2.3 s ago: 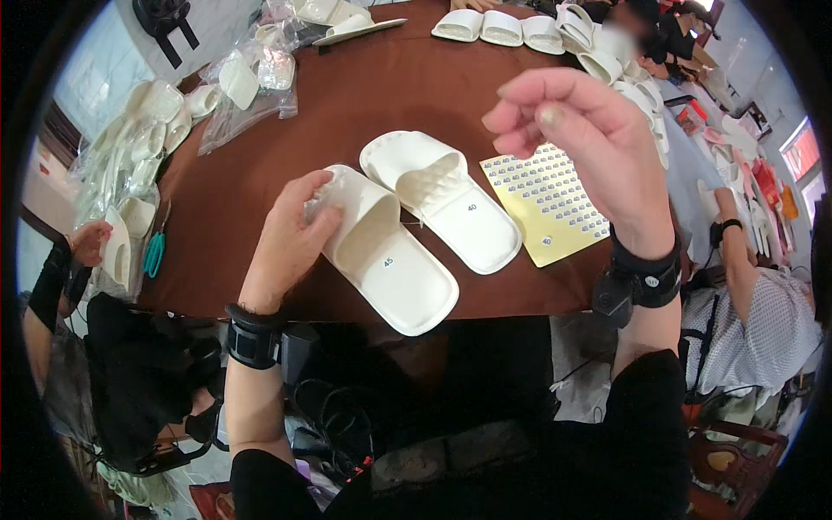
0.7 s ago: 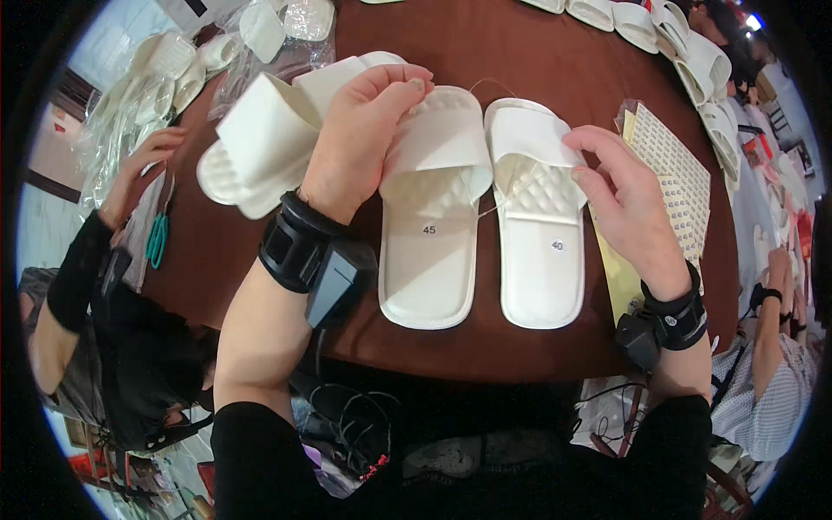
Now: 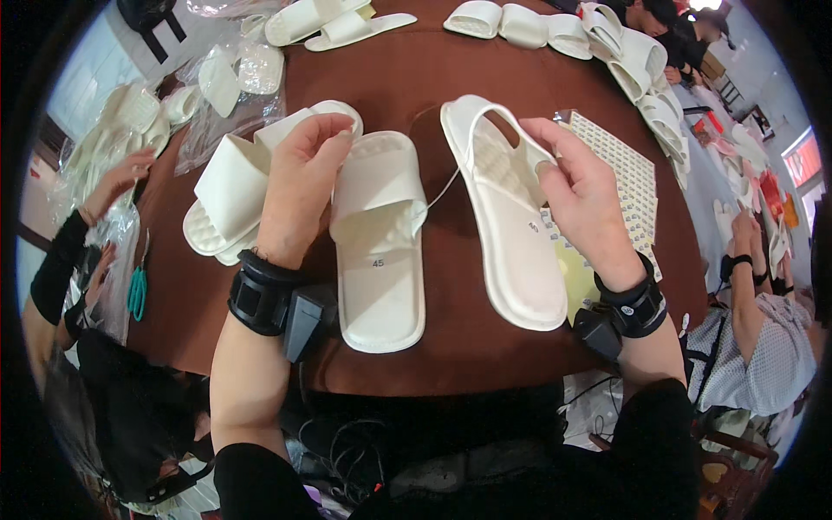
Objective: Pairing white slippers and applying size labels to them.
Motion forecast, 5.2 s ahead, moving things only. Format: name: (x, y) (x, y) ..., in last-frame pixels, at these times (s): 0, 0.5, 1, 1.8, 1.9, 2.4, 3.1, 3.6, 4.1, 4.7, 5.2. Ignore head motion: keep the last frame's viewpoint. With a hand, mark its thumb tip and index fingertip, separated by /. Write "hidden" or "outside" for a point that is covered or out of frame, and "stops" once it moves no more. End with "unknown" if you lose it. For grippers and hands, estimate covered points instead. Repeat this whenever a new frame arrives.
white slipper labeled 45: (380, 242) (380, 242) (496, 145) (636, 97) (628, 97) hidden hidden hidden hidden hidden hidden
white slipper: (510, 214) (484, 287) (640, 2) (671, 105) (663, 106) (659, 113) stops
white slipper: (283, 136) (283, 136) (283, 136) (283, 136) (283, 136) (283, 136) (271, 80) (349, 72) (380, 131) (348, 108) (333, 119)
white slipper: (237, 192) (237, 192) (237, 192) (237, 192) (237, 192) (237, 192) (293, 57) (411, 147) (398, 205) (391, 185) (446, 189)
left hand: (345, 135)/(353, 127) (345, 138)/(355, 131) (348, 136)/(357, 128) (345, 138)/(352, 128) (373, 141)/(377, 136) (416, 187)/(414, 180) (426, 173)/(417, 156) (362, 110)/(314, 88) (334, 135)/(334, 125) (313, 128)/(332, 110) (295, 126)/(312, 119)
right hand: (544, 168)/(526, 129) (539, 191)/(506, 150) (648, 14)/outside (653, 115)/(657, 93) (646, 105)/(648, 81) (283, 142)/(274, 124) (325, 17)/(321, 20) (409, 51)/(399, 50) (417, 134)/(412, 119) (421, 214)/(409, 186) (528, 194)/(502, 158)

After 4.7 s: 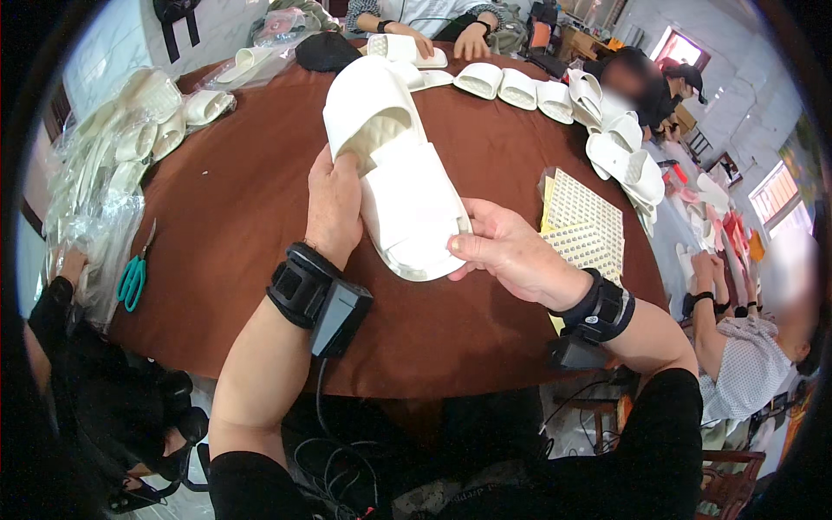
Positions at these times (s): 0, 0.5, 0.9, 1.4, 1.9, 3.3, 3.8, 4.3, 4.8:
white slipper: (383, 143) (365, 151) (416, 203) (408, 210) (412, 209) (420, 207) (418, 199) (422, 209) (426, 199)
white slipper: (413, 214) (461, 222) (542, 227) (494, 220) stops
small size 40 sticker: (570, 318) (570, 318) (570, 318) (570, 318) (570, 318) (457, 235) (431, 225) stops
left hand: (352, 154)/(367, 142) (330, 150)/(344, 147) (390, 178)/(386, 146) (380, 199)/(382, 150) (385, 202)/(379, 154) (394, 203)/(398, 156) (395, 198)/(391, 146) (398, 199)/(396, 152) (398, 198)/(402, 150)
right hand: (449, 236)/(433, 215) (530, 227)/(510, 200) (588, 142)/(569, 141) (510, 105)/(506, 94) (584, 308)/(577, 295) (465, 229)/(451, 211) (440, 220)/(428, 208) (436, 224)/(430, 209) (431, 216)/(428, 203)

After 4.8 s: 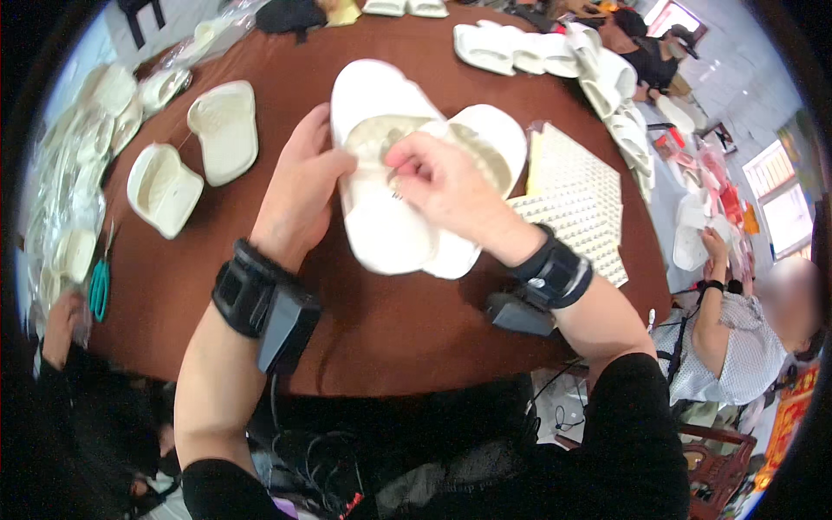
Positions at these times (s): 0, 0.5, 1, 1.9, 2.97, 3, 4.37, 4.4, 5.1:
white slipper: (383, 166) (368, 174) (365, 174) (360, 148) (356, 151) (355, 148) (307, 102) (306, 101) (316, 85)
white slipper: (476, 182) (476, 182) (476, 182) (476, 182) (462, 199) (464, 198) (446, 103) (449, 100) (392, 103)
small size 40 sticker: (397, 192) (371, 201) (371, 193) (372, 175) (367, 180) (366, 177) (335, 115) (335, 114) hidden
left hand: (351, 167)/(357, 112) (336, 179)/(336, 122) (332, 177)/(331, 124) (326, 153)/(320, 105) (319, 157)/(317, 103) (318, 156)/(315, 102) (275, 134)/(268, 97) (276, 133)/(266, 97) (334, 141)/(301, 91)
right hand: (392, 185)/(389, 170) (378, 198)/(381, 177) unknown

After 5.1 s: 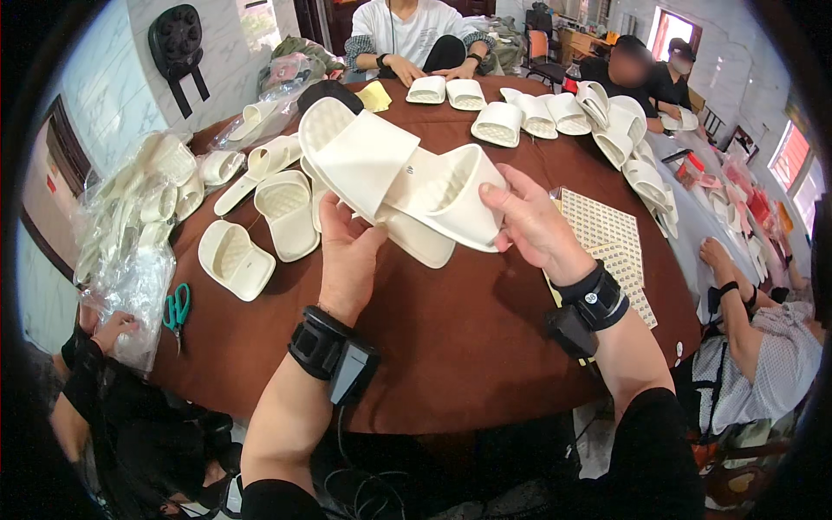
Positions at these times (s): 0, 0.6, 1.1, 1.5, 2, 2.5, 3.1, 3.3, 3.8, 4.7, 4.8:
white slipper: (364, 175) (357, 166) (341, 175) (355, 164) (597, 130) (636, 166) stops
white slipper: (429, 188) (421, 199) (385, 181) (407, 186) (612, 139) (635, 161) stops
white slipper: (235, 260) (235, 260) (235, 260) (235, 260) (235, 260) (235, 260) (227, 259) (225, 249) (288, 230) (416, 257) (415, 257)
white slipper: (287, 214) (287, 214) (287, 214) (287, 214) (287, 214) (287, 214) (287, 214) (287, 214) (342, 198) (491, 218) (492, 219)
left hand: (384, 225)/(353, 182) (385, 232)/(358, 179) (351, 218)/(346, 181) (357, 211)/(353, 170) (373, 216)/(376, 203) (362, 219)/(358, 207) (244, 212)/(229, 193) (244, 205)/(231, 192) (301, 184)/(303, 176) (404, 211)/(409, 182) (396, 226)/(405, 194)
right hand: (483, 187)/(485, 173) (460, 218)/(454, 192) (469, 182)/(483, 141) (458, 198)/(437, 178) (623, 169)/(612, 158) (654, 190)/(646, 185) (639, 307)/(644, 291) (639, 305)/(644, 292) (638, 304)/(641, 296) (631, 310)/(633, 300) (633, 311)/(635, 301)

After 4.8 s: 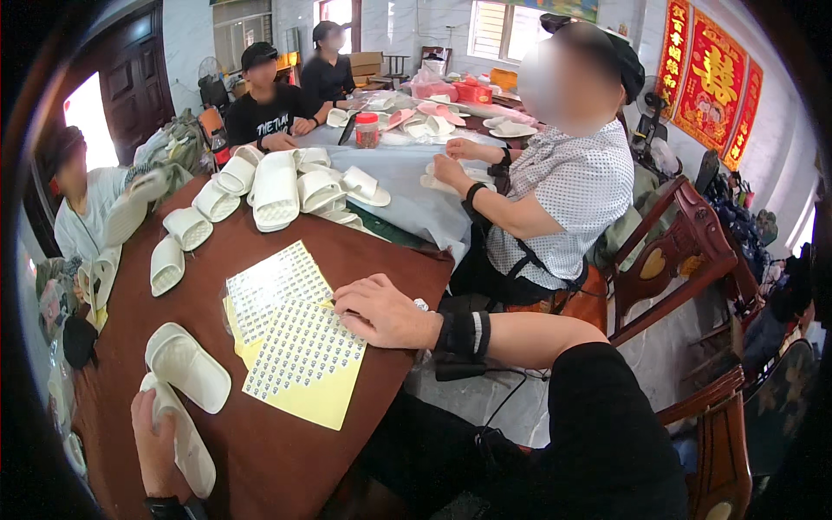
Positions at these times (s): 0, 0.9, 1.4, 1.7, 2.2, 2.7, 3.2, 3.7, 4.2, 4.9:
stack of yellow label sheets: (276, 283) (276, 283) (276, 283) (276, 283) (276, 283) (272, 284) (272, 278) (268, 263) (259, 258) (274, 295)
left hand: (163, 420)/(148, 391) (167, 437)/(146, 405) (166, 438)/(146, 406) (166, 444)/(146, 406) stops
right hand: (346, 321)/(340, 312) (338, 391)/(306, 379) (314, 395)/(289, 371) (293, 340)/(280, 321) (344, 296)/(320, 272) (338, 305)/(320, 275) (327, 265)/(334, 265) (310, 236)/(317, 237) (301, 226)/(310, 233) (325, 292)/(323, 286)

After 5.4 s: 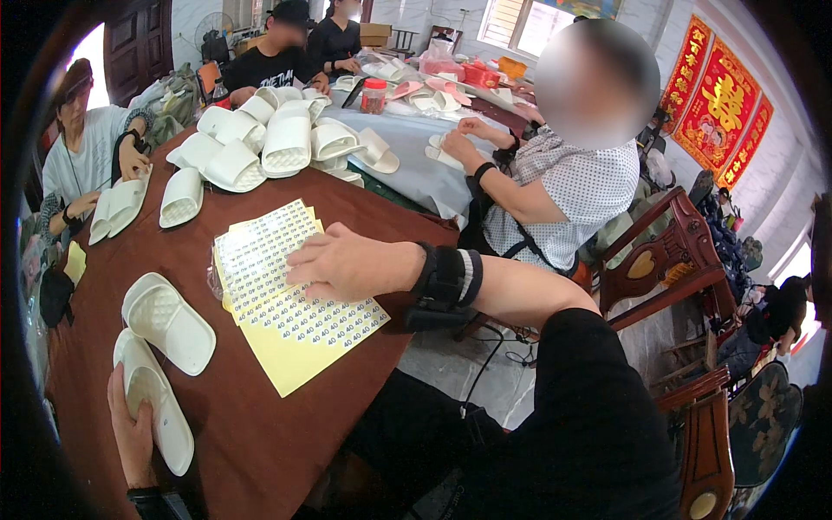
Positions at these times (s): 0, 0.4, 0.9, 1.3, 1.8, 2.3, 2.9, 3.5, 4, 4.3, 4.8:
partly used yellow label sheet: (309, 328) (301, 316) (284, 307) stops
right hand: (314, 296)/(295, 285) (308, 302)/(287, 284) (300, 282)/(282, 270) (186, 306)/(173, 295) (166, 279)/(156, 271) (275, 291)/(261, 289) (284, 301)/(266, 296) stops

